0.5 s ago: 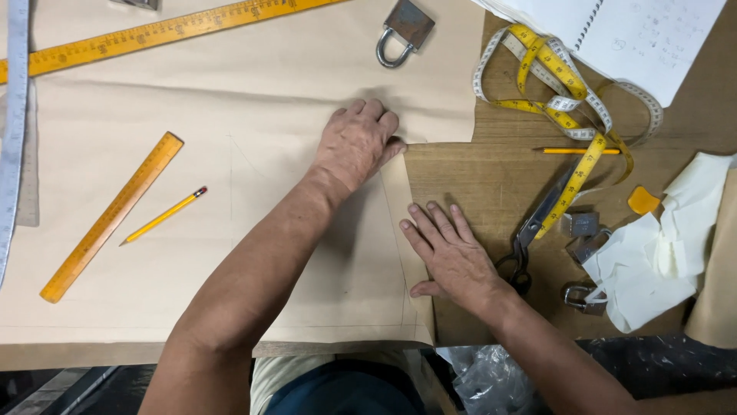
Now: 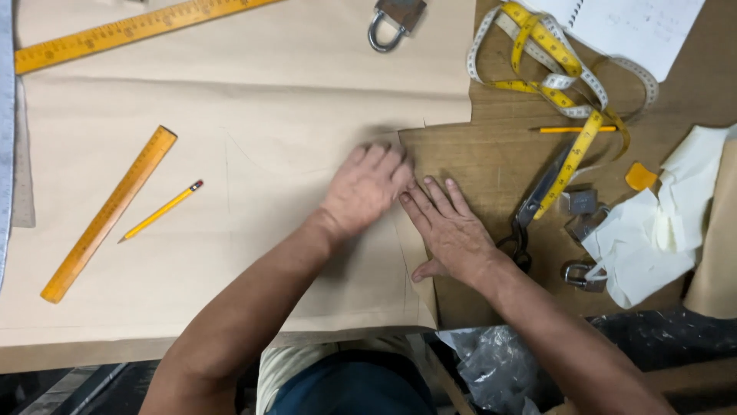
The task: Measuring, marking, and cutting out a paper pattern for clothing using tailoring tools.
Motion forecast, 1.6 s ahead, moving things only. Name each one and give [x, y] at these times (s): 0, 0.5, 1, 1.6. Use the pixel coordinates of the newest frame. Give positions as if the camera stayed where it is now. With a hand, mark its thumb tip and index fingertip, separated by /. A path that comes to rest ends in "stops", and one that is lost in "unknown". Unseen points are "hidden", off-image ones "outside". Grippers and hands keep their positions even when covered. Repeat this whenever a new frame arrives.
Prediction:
left hand: [408, 178]/[401, 166] [401, 185]/[406, 171] [402, 185]/[406, 171] [428, 258]/[415, 235]
right hand: [415, 283]/[404, 199] [418, 296]/[414, 242] [418, 337]/[422, 284] [419, 341]/[421, 290]

